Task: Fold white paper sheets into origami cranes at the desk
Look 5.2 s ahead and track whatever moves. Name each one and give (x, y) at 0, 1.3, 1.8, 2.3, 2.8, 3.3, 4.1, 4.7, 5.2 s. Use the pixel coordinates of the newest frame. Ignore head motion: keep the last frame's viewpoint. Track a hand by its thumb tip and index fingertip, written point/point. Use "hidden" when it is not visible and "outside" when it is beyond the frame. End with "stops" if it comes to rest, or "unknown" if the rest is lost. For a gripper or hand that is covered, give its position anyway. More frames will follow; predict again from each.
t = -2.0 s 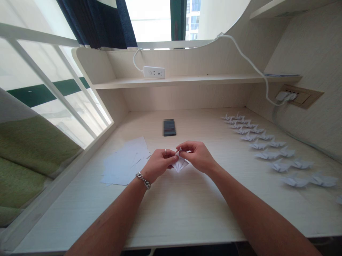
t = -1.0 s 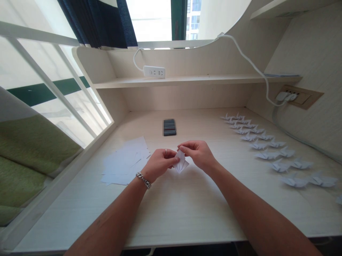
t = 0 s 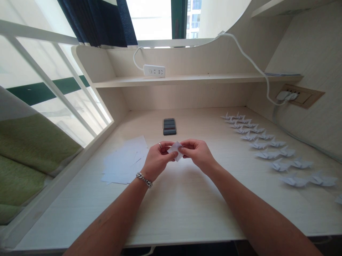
left hand: (180, 152)/(176, 146) (178, 150)/(174, 144) (177, 151)/(175, 153) (172, 148)/(173, 143) (174, 151)/(174, 158) (177, 150)/(174, 150) (176, 146)/(174, 144) (176, 149)/(175, 145) (176, 149)/(176, 145)
right hand: (177, 149)/(178, 146) (177, 152)/(183, 149) (177, 154)/(177, 151) (179, 147)/(180, 150) (178, 153)/(179, 155) (177, 149)/(179, 153) (178, 149)/(175, 146) (176, 148)/(173, 149) (176, 149)/(174, 151)

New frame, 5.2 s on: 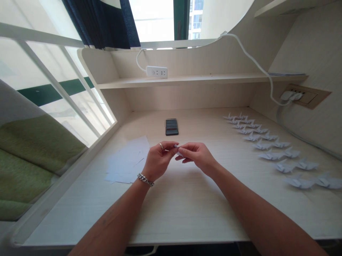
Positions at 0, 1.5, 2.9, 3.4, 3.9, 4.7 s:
partly folded white origami paper: (178, 148) (176, 152) (175, 153) (175, 154) (173, 154) (177, 150)
left hand: (178, 149)/(178, 145) (181, 153)/(180, 145) (182, 152)/(180, 148) (183, 153)/(180, 148) (173, 142)/(172, 143) (176, 150)/(176, 144)

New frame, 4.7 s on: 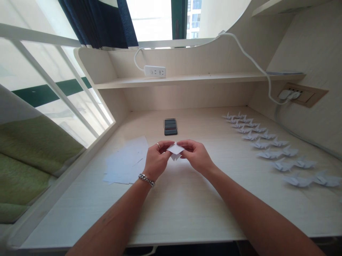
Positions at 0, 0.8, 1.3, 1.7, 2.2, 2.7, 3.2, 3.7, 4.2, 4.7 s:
left hand: (175, 150)/(175, 144) (176, 151)/(175, 144) (178, 152)/(179, 145) (179, 151)/(181, 147) (179, 150)/(180, 145) (184, 152)/(180, 143) (184, 152)/(181, 143) (186, 158)/(181, 142) (180, 154)/(180, 144) (181, 154)/(180, 142)

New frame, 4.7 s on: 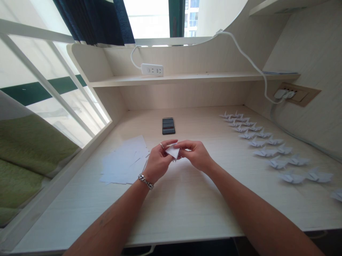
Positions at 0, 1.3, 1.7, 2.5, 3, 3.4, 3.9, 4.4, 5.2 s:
partly folded white origami paper: (173, 151) (177, 149) (180, 148) (178, 149) (176, 149) (176, 150) (177, 154) (178, 157) (177, 152)
left hand: (179, 154)/(178, 141) (177, 147)/(174, 144) (175, 147)/(176, 144) (176, 147)/(174, 147) (177, 145)/(174, 149) (178, 147)/(177, 149) (180, 151)/(177, 155) (181, 152)/(178, 157) (180, 150)/(177, 154)
right hand: (177, 152)/(174, 148) (177, 146)/(177, 148) (177, 145)/(179, 146) (176, 146)/(176, 147) (175, 145)/(177, 148) (175, 146)/(177, 148) (177, 148)/(177, 151) (175, 150)/(175, 152) (178, 144)/(174, 146)

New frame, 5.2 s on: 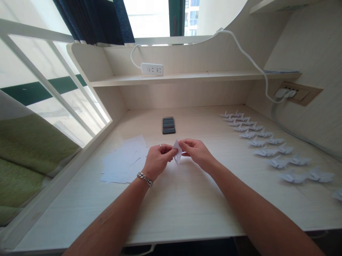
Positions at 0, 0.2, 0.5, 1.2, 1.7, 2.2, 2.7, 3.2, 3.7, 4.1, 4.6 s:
partly folded white origami paper: (177, 151) (177, 150) (177, 149) (179, 147) (181, 144) (181, 145) (179, 150) (176, 152) (178, 147) (178, 153) (184, 146)
left hand: (180, 150)/(177, 153) (178, 146)/(177, 148) (179, 149)/(176, 146) (182, 151)/(177, 143) (187, 158)/(181, 147) (186, 160)/(182, 163) (176, 148)/(175, 147) (175, 147)/(173, 145) (181, 151)/(177, 153) (178, 150)/(176, 153) (167, 142)/(165, 146)
right hand: (178, 143)/(174, 146) (176, 147)/(173, 146) (177, 146)/(174, 144) (177, 144)/(177, 144) (180, 141)/(179, 140) (180, 141)/(179, 141) (177, 147)/(176, 145) (177, 149)/(178, 147) (178, 146)/(183, 142) (177, 149)/(177, 151) (184, 140)/(185, 143)

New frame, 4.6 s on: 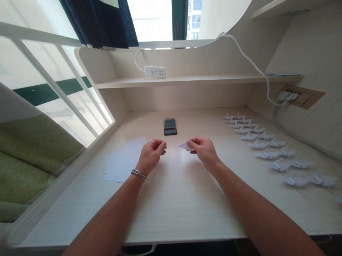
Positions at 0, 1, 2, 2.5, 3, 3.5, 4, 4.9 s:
partly folded white origami paper: (185, 146) (178, 150) (178, 149) (178, 149) (176, 146) (176, 146) (174, 146) (180, 153)
left hand: (168, 142)/(167, 146) (178, 151)/(175, 157) (178, 148)/(173, 152) (177, 145)/(173, 151) (177, 147)/(175, 149) (176, 147)/(173, 149) (174, 145)/(172, 147) (180, 150)/(177, 150)
right hand: (185, 141)/(186, 144) (176, 154)/(177, 148) (180, 147)/(178, 142) (180, 147)/(177, 142) (177, 148)/(179, 148) (172, 154)/(175, 148) (176, 149)/(175, 147) (177, 146)/(178, 145)

